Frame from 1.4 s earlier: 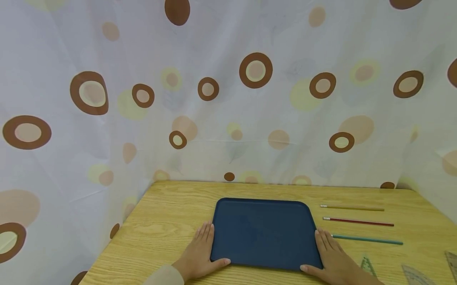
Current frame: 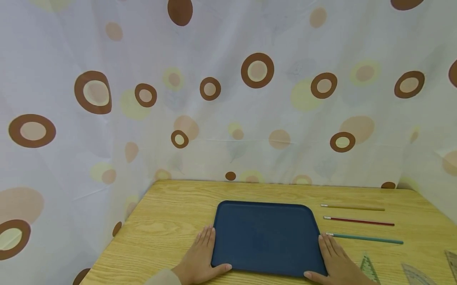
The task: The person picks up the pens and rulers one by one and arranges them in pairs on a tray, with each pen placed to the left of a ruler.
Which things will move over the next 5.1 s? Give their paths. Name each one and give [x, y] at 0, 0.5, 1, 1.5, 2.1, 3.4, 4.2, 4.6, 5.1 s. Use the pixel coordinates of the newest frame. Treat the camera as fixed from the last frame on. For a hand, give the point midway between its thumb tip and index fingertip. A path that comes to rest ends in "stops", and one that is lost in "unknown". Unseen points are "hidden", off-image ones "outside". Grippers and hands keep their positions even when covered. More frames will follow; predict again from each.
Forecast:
dark blue tray: [268, 237] [269, 239] [270, 241] [270, 242] stops
right hand: [314, 250] [315, 252] [317, 254] [317, 255] [319, 256] [319, 255] [320, 257] [322, 253] [327, 243]

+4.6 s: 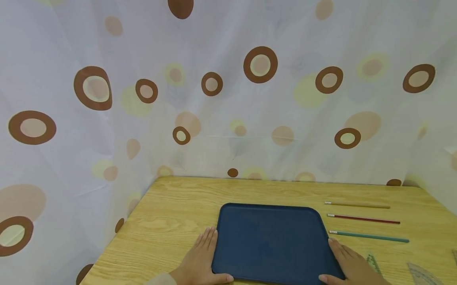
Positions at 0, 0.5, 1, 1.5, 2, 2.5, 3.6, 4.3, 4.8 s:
right hand: [325, 251] [330, 242] [335, 236] [343, 232] [350, 229] [356, 227] [363, 228] [362, 230] [363, 232]

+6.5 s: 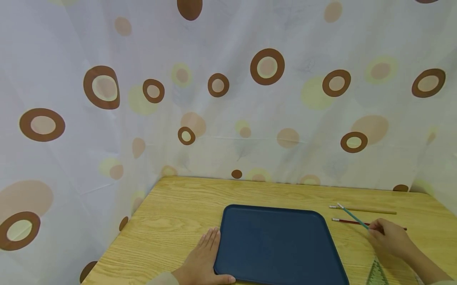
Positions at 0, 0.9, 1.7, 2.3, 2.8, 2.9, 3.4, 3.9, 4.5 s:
teal pencil: [367, 227] [364, 224] [353, 219] [343, 218] [333, 219] [332, 220] [325, 220] [315, 221] [303, 223]
right hand: [369, 226] [361, 216] [352, 212] [342, 212] [334, 213] [333, 213] [326, 213] [316, 214] [306, 216]

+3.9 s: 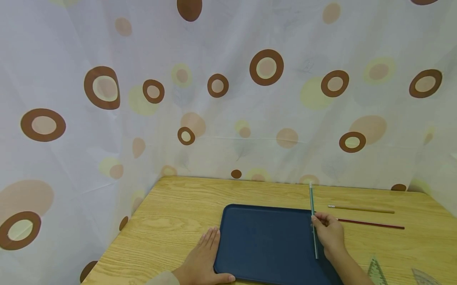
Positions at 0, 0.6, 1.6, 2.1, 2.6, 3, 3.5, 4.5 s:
teal pencil: [313, 220] [303, 222] [290, 226] [283, 227] [275, 227] [267, 229] [258, 231] [246, 234]
right hand: [315, 214] [305, 215] [292, 218] [285, 219] [278, 219] [270, 220] [261, 222] [251, 224]

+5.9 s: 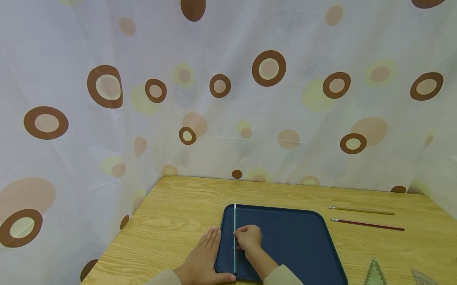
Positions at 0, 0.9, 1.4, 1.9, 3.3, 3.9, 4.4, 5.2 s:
right hand: [240, 229] [240, 232] [241, 226] [243, 226] [267, 231] [276, 233] [281, 233] [299, 238]

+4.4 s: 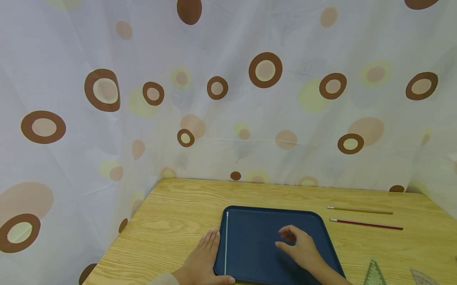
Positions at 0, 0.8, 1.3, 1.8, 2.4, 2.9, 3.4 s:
right hand: [280, 234] [298, 238] [308, 239] [315, 240] [331, 241] [340, 243] [349, 248]

